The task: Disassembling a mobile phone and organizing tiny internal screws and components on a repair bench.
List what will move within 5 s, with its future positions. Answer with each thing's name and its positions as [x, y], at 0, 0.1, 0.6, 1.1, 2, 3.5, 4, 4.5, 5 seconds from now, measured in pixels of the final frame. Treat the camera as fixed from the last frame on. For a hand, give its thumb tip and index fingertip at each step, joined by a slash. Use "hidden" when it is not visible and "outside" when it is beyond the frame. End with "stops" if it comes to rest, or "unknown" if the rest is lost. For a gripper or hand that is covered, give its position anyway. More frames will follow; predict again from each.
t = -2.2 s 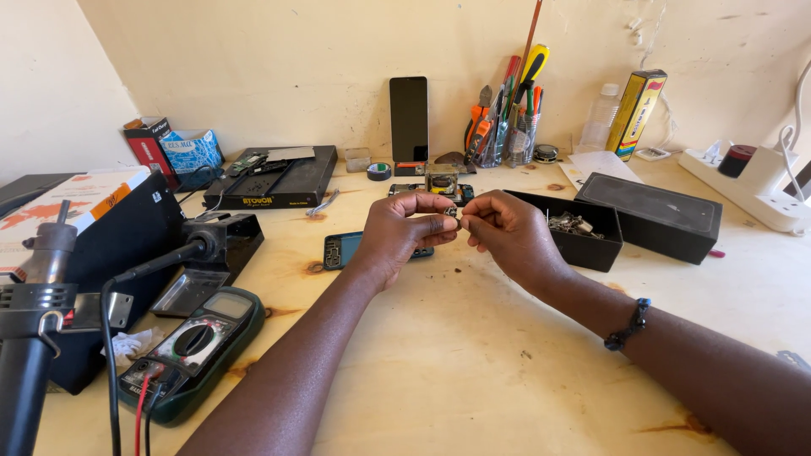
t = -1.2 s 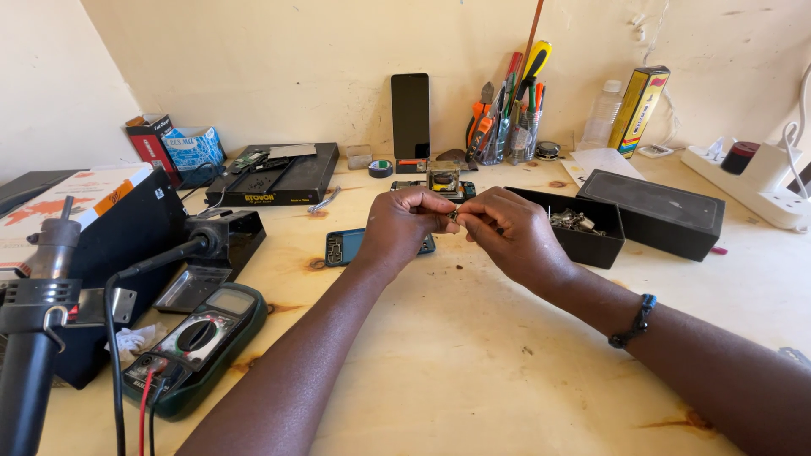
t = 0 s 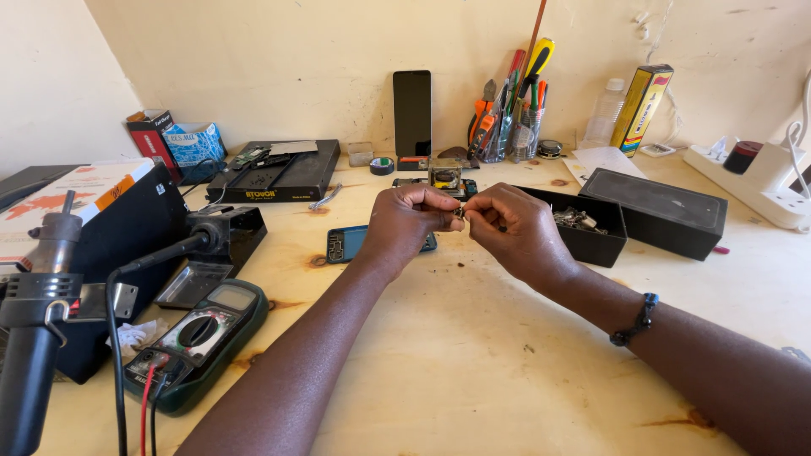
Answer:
small magnet clump covered in tiny screws: [459, 213] [461, 213] [458, 209] [450, 203] [437, 196] [457, 213] stops
left hand: [459, 222]/[458, 202] [461, 222]/[459, 203] [458, 221]/[453, 200] [452, 212]/[446, 192] [439, 204]/[432, 185] [462, 229]/[458, 199] stops
right hand: [471, 213]/[468, 208] [472, 212]/[471, 209] [473, 208]/[467, 209] [474, 204]/[464, 203] [454, 258]/[451, 260] [474, 208]/[461, 210] stops

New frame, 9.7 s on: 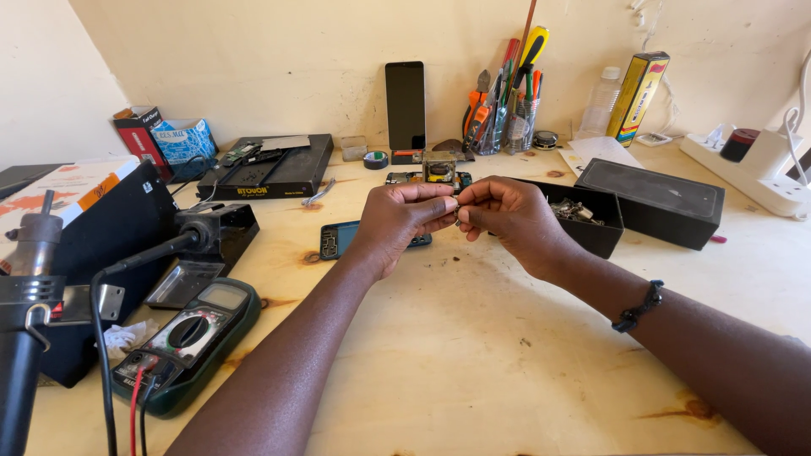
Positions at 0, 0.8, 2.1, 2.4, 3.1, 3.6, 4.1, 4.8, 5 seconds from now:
small magnet clump covered in tiny screws: [456, 205] [451, 203] [452, 211] [452, 211] [452, 208] [455, 209] [445, 202] [436, 198] [435, 199]
left hand: [452, 204]/[452, 187] [446, 196]/[445, 183] [453, 203]/[454, 189] [453, 202]/[453, 187] [449, 198]/[449, 183] [457, 200]/[456, 183] [441, 193]/[441, 178] [432, 187]/[430, 174] [432, 187]/[430, 174]
right hand: [459, 216]/[458, 204] [460, 212]/[459, 202] [460, 208]/[460, 208] [462, 207]/[462, 212] [463, 206]/[462, 201] [469, 203]/[465, 210] [469, 206]/[465, 203] [455, 251]/[446, 248] [468, 241]/[457, 241]

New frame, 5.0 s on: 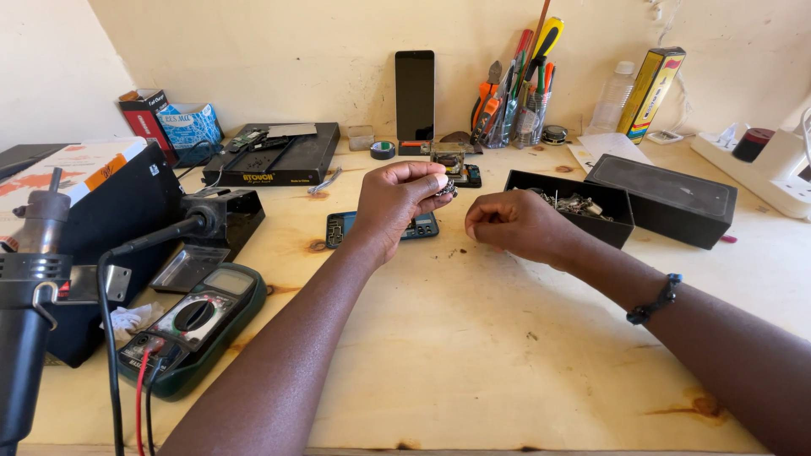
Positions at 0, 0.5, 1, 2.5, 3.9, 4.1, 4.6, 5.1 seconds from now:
small magnet clump covered in tiny screws: [447, 190] [450, 192] [453, 194] [468, 199] stops
left hand: [445, 178]/[443, 165] [448, 183]/[447, 169] [451, 185]/[450, 170] [460, 202]/[463, 180] [461, 205]/[464, 184] [470, 214]/[468, 183] [464, 199]/[464, 179] [452, 196]/[463, 179]
right hand: [479, 234]/[468, 234] [495, 249]/[484, 248] [490, 213]/[478, 210] [480, 208]/[473, 198] [474, 202]/[472, 194] stops

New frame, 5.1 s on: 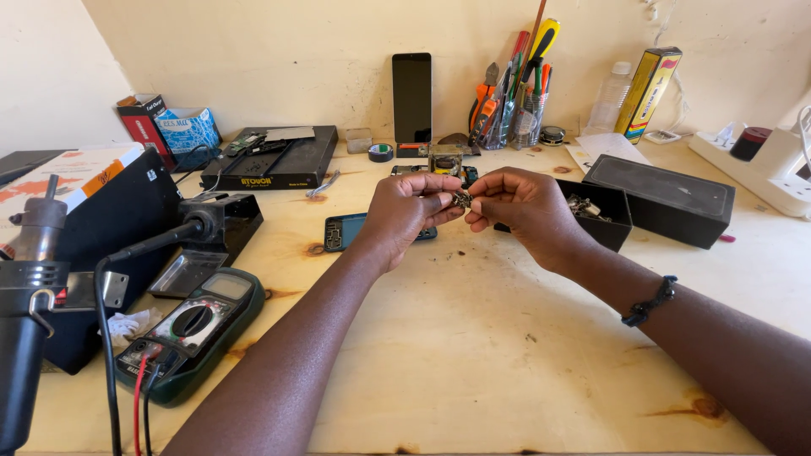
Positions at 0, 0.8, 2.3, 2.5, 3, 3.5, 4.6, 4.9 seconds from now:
right hand: [471, 206]/[471, 193] [471, 210]/[469, 196] [477, 198]/[473, 191] [473, 230]/[469, 227] [464, 251]/[474, 250] [477, 201]/[481, 201] [471, 209]/[468, 202] [470, 210]/[467, 205]

